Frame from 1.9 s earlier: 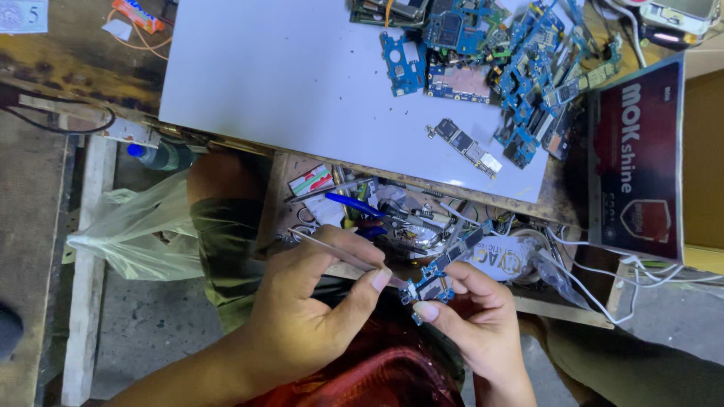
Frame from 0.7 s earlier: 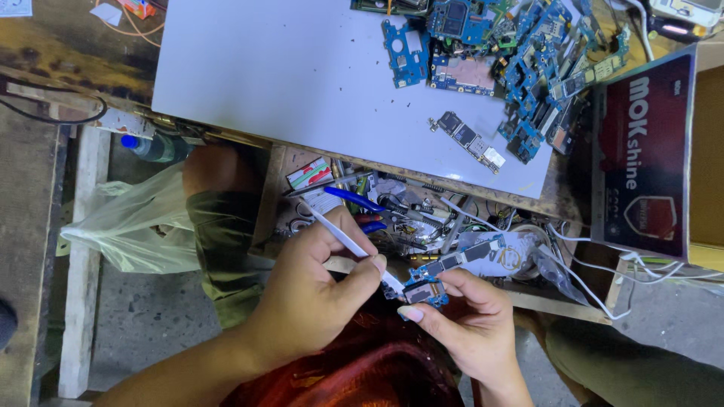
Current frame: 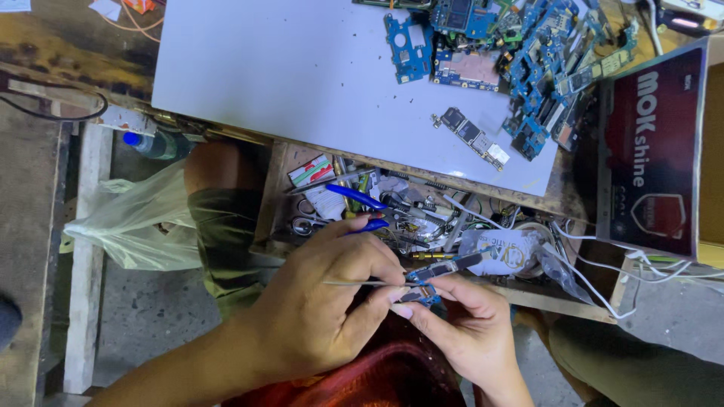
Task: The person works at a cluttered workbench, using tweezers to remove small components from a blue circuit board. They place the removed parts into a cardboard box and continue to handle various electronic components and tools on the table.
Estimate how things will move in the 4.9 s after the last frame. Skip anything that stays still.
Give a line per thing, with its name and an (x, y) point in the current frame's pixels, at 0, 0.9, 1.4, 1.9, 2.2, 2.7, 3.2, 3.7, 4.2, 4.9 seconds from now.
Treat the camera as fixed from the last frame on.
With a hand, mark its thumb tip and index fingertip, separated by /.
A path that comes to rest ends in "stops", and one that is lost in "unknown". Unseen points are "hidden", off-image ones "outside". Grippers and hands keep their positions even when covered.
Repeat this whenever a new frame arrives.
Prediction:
metal tweezers: (368, 284) (370, 270) (368, 251) (331, 244) (350, 252) (299, 252) (359, 278) (389, 291) (398, 294) (368, 262)
blue circuit board with long shielded arm: (436, 277) (434, 293) (420, 286) (432, 250) (425, 251) (427, 278) (442, 271) (438, 283) (432, 298) (430, 292)
left hand: (393, 293)/(390, 279) (393, 299)/(388, 282) (391, 275)/(382, 265) (367, 253)/(366, 255) (376, 264)/(373, 267) (354, 267)/(349, 251) (400, 288)/(393, 271) (413, 296)/(409, 281) (412, 307)/(406, 288) (406, 283)/(389, 269)
right hand: (410, 311)/(414, 284) (413, 319)/(411, 301) (407, 317)/(406, 295) (428, 300)/(444, 259) (426, 295)/(436, 263) (441, 303)/(443, 286) (443, 291)/(435, 269) (433, 304)/(425, 278) (428, 312)/(419, 286) (438, 300)/(418, 284)

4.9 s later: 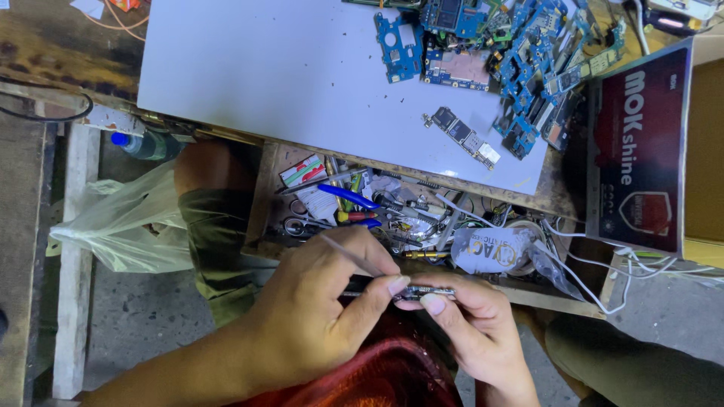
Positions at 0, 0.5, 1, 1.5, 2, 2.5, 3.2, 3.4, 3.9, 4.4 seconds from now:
metal tweezers: (360, 263) (346, 274) (403, 310) (402, 308) (402, 299) (402, 352) (333, 281) (342, 224) (300, 218) (300, 190)
blue circuit board with long shielded arm: (423, 292) (415, 257) (424, 251) (420, 253) (419, 256) (426, 247) (437, 238) (447, 240) (459, 266) (478, 253)
black dual camera module: hidden hidden hidden hidden hidden (428, 287) hidden hidden hidden (281, 108)
left hand: (397, 283)/(381, 269) (376, 275)/(384, 256) (408, 288)/(416, 256) (412, 288)/(408, 263) (405, 290)/(399, 280) (401, 305)/(400, 298) (377, 266)/(362, 250) (350, 236)/(343, 212) (334, 184)/(336, 163) (312, 160)/(306, 127)
right hand: (431, 300)/(412, 283) (449, 261)/(416, 249) (445, 261)/(419, 243) (441, 267)/(416, 249) (438, 264)/(412, 256) (456, 253)/(423, 241) (490, 247)/(465, 225) (464, 258)/(468, 230) (468, 260)/(477, 237) (487, 249)/(485, 231)

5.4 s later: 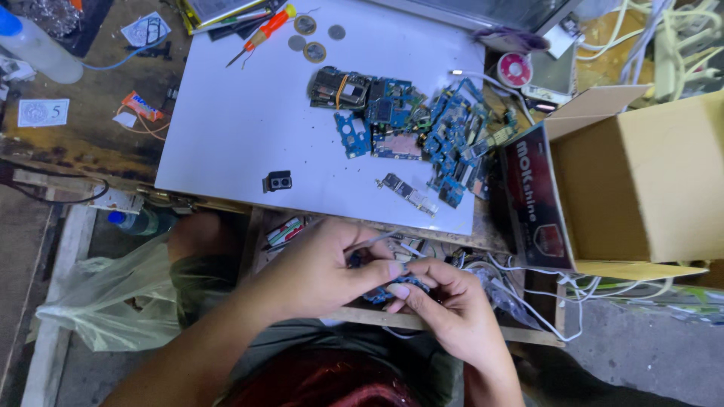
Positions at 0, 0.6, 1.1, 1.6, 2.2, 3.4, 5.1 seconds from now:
metal tweezers: (364, 244) (329, 245) hidden hidden (274, 173) (276, 181) hidden
blue circuit board with long shielded arm: (394, 287) (380, 259) hidden hidden (446, 298) hidden hidden
black dual camera module: (278, 181) (278, 181) (278, 181) (278, 181) (288, 168) (294, 164) hidden
left hand: (393, 275)/(388, 275) (370, 265)/(365, 266) unknown
right hand: (403, 293)/(393, 283) (382, 257)/(373, 232) (382, 248)/(368, 216) (425, 278)/(409, 232) (434, 328)/(450, 263) (602, 147)/(646, 131) (501, 185)/(516, 172)

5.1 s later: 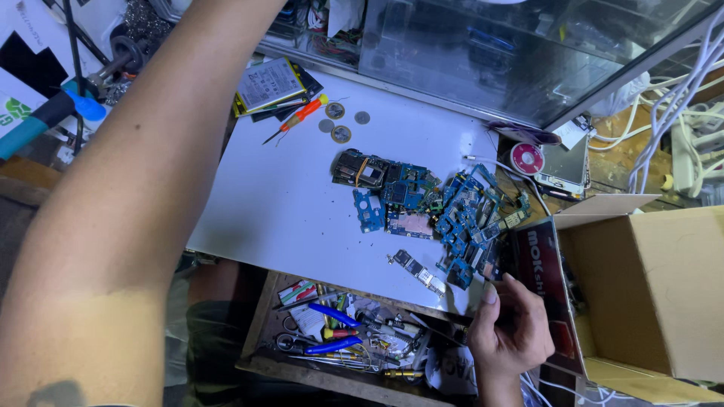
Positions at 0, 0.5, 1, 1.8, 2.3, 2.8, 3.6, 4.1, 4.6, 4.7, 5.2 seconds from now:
metal tweezers: hidden (490, 248) (481, 239) (365, 282) (278, 227) (293, 234) (297, 229) (292, 250) outside outside (350, 315)
long narrow blue circuit board: hidden hidden hidden (457, 289) (644, 316) hidden hidden hidden hidden hidden hidden
blue circuit board with thin prong: hidden hidden hidden hidden (472, 247) (472, 247) (464, 254) (474, 258) (460, 367) (429, 351) (399, 335)
right hand: (497, 285)/(511, 274) (506, 313)/(490, 297) (499, 305)/(489, 298) (495, 308)/(510, 295) (707, 388)/(723, 360) (646, 373)/(688, 331) (455, 301)/(467, 278) (510, 322)/(503, 289) outside/(475, 358) outside/(460, 352) (396, 368)/(418, 328)

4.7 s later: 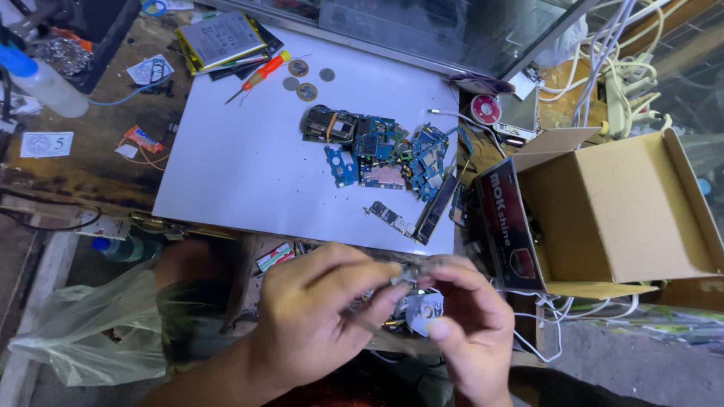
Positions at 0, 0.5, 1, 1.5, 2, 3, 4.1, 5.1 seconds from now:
metal tweezers: (356, 320) (332, 255) (341, 250) (287, 197) hidden hidden (288, 175) (410, 209)
blue circuit board with thin prong: (409, 275) (379, 275) (381, 289) (386, 278) (369, 279) (357, 267) (554, 168) hidden
long black strip board: (437, 209) (437, 209) (437, 209) (437, 209) (437, 209) (437, 209) (437, 209) (452, 173)
left hand: (395, 288)/(389, 271) (354, 264)/(353, 257) (352, 276)/(357, 279) (299, 206)/(291, 199) (369, 281)/(357, 267) (349, 287)/(349, 271) (294, 186)/(284, 176) (421, 215)/(404, 212)
right hand: (430, 321)/(437, 270) (379, 300)/(397, 259) (380, 316)/(399, 265) (389, 302)/(401, 256) (372, 311)/(382, 264) (385, 278)/(371, 246) (560, 186)/(582, 175) (549, 331)/(547, 313)

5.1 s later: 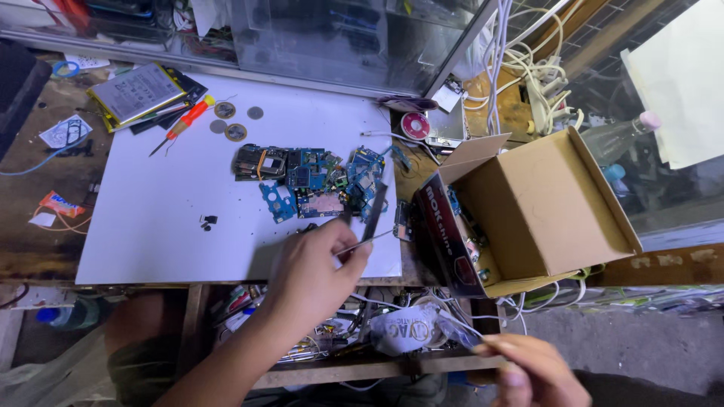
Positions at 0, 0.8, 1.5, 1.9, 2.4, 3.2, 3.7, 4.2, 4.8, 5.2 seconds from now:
metal tweezers: (356, 245) (252, 242) (146, 239) (167, 243) (171, 245) (271, 320) (281, 347) (289, 350) (298, 335) (178, 242)
long black strip board: (374, 215) (528, 230) hidden hidden hidden hidden hidden hidden hidden hidden
dark circuit board with copper patch: (403, 223) (403, 223) (406, 223) (401, 217) (403, 224) (322, 323) (312, 340) (319, 350) (368, 330) (388, 332)
left hand: (367, 250)/(351, 249) (231, 280)/(231, 281) (169, 228)/(165, 236) (178, 232)/(169, 242) (177, 236)/(172, 248) (294, 339)/(302, 331) (300, 375)/(292, 353) (303, 362)/(310, 363) (307, 351)/(318, 357) (183, 253)/(177, 250)
right hand: (506, 350)/(502, 332) (539, 234)/(545, 213) (412, 244)/(420, 210) (399, 242)/(408, 197) (386, 239)/(416, 196) (302, 381)/(330, 288) (309, 376)/(323, 319) (311, 383)/(319, 326) (346, 369)/(359, 305) (414, 364)/(381, 316)

